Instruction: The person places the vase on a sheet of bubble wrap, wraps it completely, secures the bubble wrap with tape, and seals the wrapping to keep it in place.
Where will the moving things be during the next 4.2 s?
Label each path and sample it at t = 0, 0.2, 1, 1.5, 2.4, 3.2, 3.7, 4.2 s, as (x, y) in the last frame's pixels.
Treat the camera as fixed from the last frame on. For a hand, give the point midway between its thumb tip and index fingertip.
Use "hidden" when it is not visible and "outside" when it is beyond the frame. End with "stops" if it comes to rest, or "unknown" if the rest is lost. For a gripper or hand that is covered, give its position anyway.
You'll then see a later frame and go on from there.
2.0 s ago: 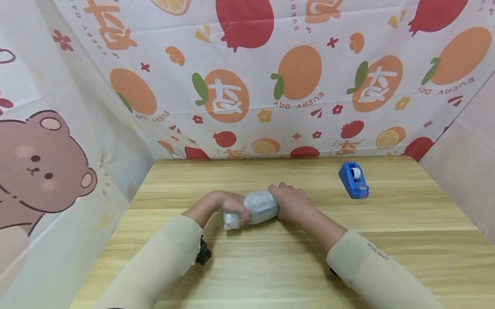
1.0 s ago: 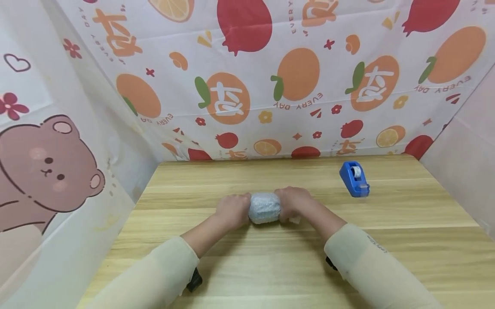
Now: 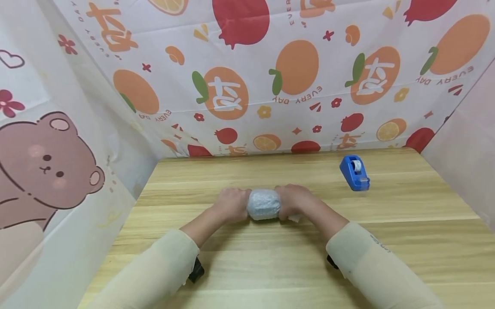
bubble-wrapped vase: (264, 204) (264, 204) (263, 205) (264, 204) (267, 223) (273, 218) (270, 199) (269, 194)
left hand: (231, 206) (231, 206) (231, 207) (232, 206) (263, 189) (274, 209) (268, 189) (266, 183)
right hand: (268, 210) (268, 211) (268, 212) (268, 213) (260, 194) (330, 163) (356, 175) (350, 183)

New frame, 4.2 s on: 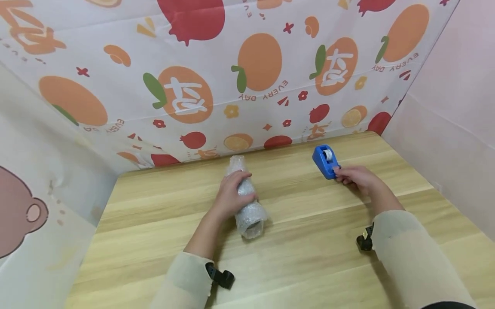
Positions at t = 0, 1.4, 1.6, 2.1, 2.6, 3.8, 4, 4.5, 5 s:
bubble-wrapped vase: (245, 197) (244, 196) (244, 196) (243, 199) (244, 200) (244, 202) (244, 203) (244, 202) (241, 207)
strip of clear tape: hidden (335, 174) (334, 175) (306, 186) (256, 178) (253, 178) (253, 178) (253, 184) (251, 190)
right hand: (323, 174) (323, 180) (323, 180) (295, 190) (246, 181) (239, 174) (239, 175) (242, 188) (243, 195)

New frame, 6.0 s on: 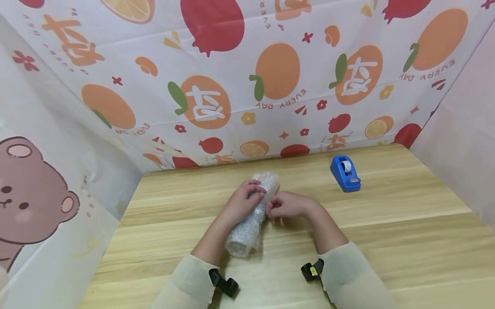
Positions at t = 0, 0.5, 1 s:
right hand: (257, 218) (245, 246) (251, 208)

